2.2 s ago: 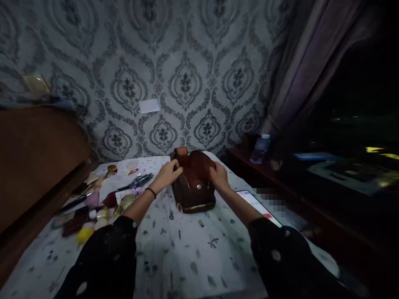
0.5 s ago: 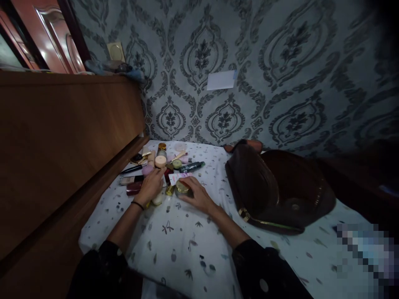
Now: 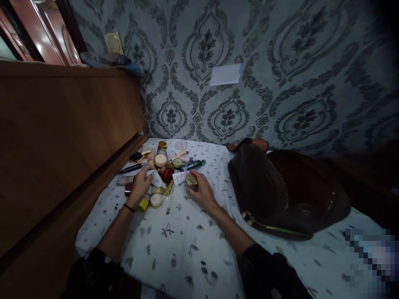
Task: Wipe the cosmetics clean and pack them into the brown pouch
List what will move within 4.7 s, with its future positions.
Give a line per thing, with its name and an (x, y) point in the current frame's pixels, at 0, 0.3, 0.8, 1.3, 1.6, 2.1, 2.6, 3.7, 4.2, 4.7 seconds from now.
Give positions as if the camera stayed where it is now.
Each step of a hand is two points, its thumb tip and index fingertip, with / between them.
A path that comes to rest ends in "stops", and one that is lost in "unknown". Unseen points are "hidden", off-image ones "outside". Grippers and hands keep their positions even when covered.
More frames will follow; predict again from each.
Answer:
white wipe: (156, 178) (163, 176) (162, 175) (165, 200) (189, 202) (199, 208) (193, 206) (183, 190) (198, 179) (186, 184)
frosted jar with gold lid: (191, 181) (191, 181) (193, 182) (193, 183) (193, 183) (193, 183) (193, 183) (193, 180) (198, 186) (195, 182)
red jar with rose-gold lid: (166, 175) (166, 175) (170, 171) (195, 208) (195, 215) (201, 216) (200, 214) stops
left hand: (150, 176)/(156, 170) (169, 179)/(167, 166) (168, 177)/(165, 159) (173, 191)/(173, 191) (193, 207)/(192, 192) (199, 219)/(201, 201) (196, 216)/(190, 201) (181, 189)/(182, 183) (198, 184)/(202, 179) (187, 177)/(190, 175)
right hand: (189, 187)/(190, 170) (189, 188)/(189, 170) (191, 182)/(190, 172) (188, 222)/(193, 199) (190, 223)/(190, 206) (192, 219)/(194, 210) (192, 219)/(193, 203) (194, 191)/(196, 177) (191, 188)/(193, 178) (190, 190)/(194, 173)

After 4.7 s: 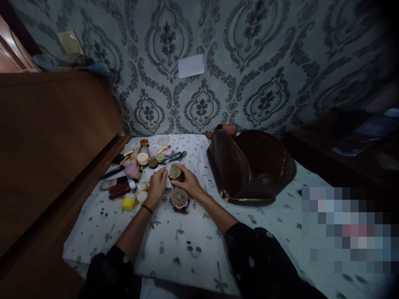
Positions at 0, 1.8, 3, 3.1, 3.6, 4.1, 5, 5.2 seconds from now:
right hand: (172, 182)/(174, 165) (177, 174)/(176, 166) (174, 179)/(172, 170) (174, 178)/(172, 170) (174, 175)/(173, 172) (175, 179)/(172, 165) stops

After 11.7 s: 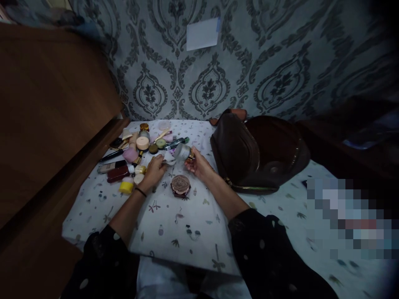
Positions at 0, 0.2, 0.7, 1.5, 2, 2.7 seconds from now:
white wipe: (171, 157) (169, 159) (165, 163) (168, 164) (177, 162) (169, 161)
frosted jar with gold lid: (186, 154) (183, 154) (176, 160) (181, 159) stops
left hand: (164, 166)/(167, 167) (167, 165)/(170, 164) (169, 162)/(170, 157) (168, 156)/(170, 160) (179, 167)/(181, 164) (171, 158)/(169, 159)
right hand: (193, 143)/(187, 156) (189, 146)/(185, 156) (180, 168)/(179, 152) (177, 165)/(179, 153) (174, 170)/(177, 153) (174, 171)/(178, 155)

